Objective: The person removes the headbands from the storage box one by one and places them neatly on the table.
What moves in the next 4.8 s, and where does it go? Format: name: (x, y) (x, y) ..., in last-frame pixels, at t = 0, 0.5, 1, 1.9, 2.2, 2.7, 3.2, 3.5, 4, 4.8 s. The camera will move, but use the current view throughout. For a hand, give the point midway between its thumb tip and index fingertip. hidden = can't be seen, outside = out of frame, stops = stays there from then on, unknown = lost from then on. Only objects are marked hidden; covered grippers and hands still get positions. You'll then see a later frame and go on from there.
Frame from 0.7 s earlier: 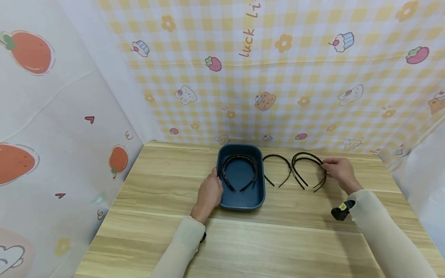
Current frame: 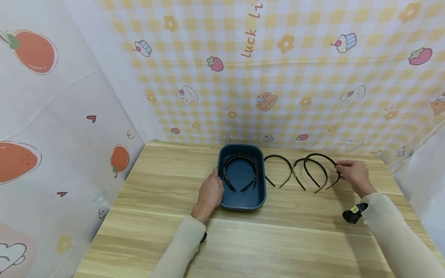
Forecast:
plain black headband: (322, 169) (332, 171) (343, 174) (346, 176) stops
right hand: (335, 165) (347, 168) (358, 171) (359, 175) (360, 174) (360, 174) (354, 167) (334, 158) (311, 155) (285, 155)

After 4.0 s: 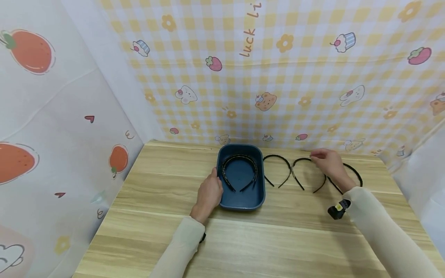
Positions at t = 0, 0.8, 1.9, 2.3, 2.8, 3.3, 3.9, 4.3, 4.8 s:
right hand: (310, 155) (284, 155) (250, 154) (244, 154) (243, 156) (242, 156) (245, 160) (244, 162) (243, 163)

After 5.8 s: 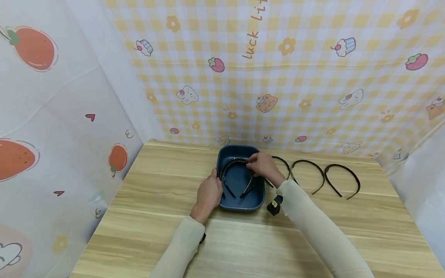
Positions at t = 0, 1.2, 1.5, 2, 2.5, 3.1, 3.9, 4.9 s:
black and gold patterned headband: (236, 176) (244, 170) (246, 170) (254, 170) (266, 176) (278, 181) (288, 194) (282, 210)
right hand: (245, 164) (255, 160) (258, 159) (267, 162) (280, 167) (292, 174) (302, 187) (294, 202)

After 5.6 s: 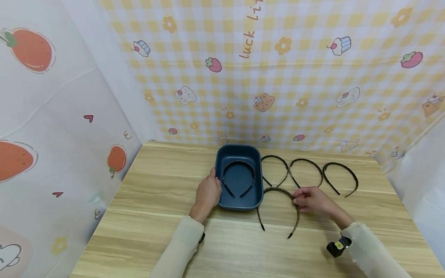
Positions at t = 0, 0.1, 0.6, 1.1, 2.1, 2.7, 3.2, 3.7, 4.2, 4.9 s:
right hand: (292, 202) (293, 202) (292, 195) (277, 178) (244, 166) (241, 163) (239, 162) (238, 166) stops

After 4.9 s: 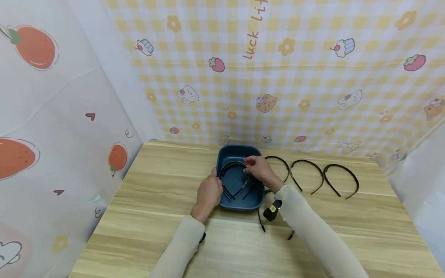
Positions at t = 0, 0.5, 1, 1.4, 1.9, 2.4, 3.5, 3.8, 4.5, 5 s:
black toothed headband: (234, 179) (234, 182) (235, 186) (237, 183) (242, 182) (252, 181) (274, 185) (283, 188) (302, 197) (316, 204)
right hand: (241, 167) (238, 171) (240, 173) (244, 171) (251, 168) (260, 167) (285, 172) (292, 175) (312, 186) (326, 195)

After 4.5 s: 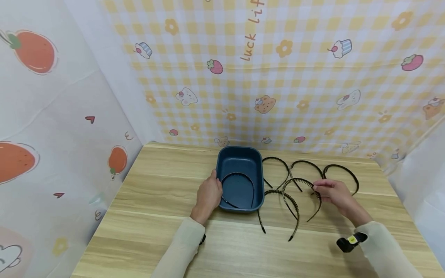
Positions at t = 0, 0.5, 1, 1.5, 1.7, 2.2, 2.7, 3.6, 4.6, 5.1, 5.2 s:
black toothed headband: (302, 198) (316, 204) (319, 210) (321, 215) stops
right hand: (312, 186) (326, 195) (329, 201) (330, 204) (330, 205) (331, 203) (321, 186) (279, 173) (253, 168) (243, 170) (242, 170)

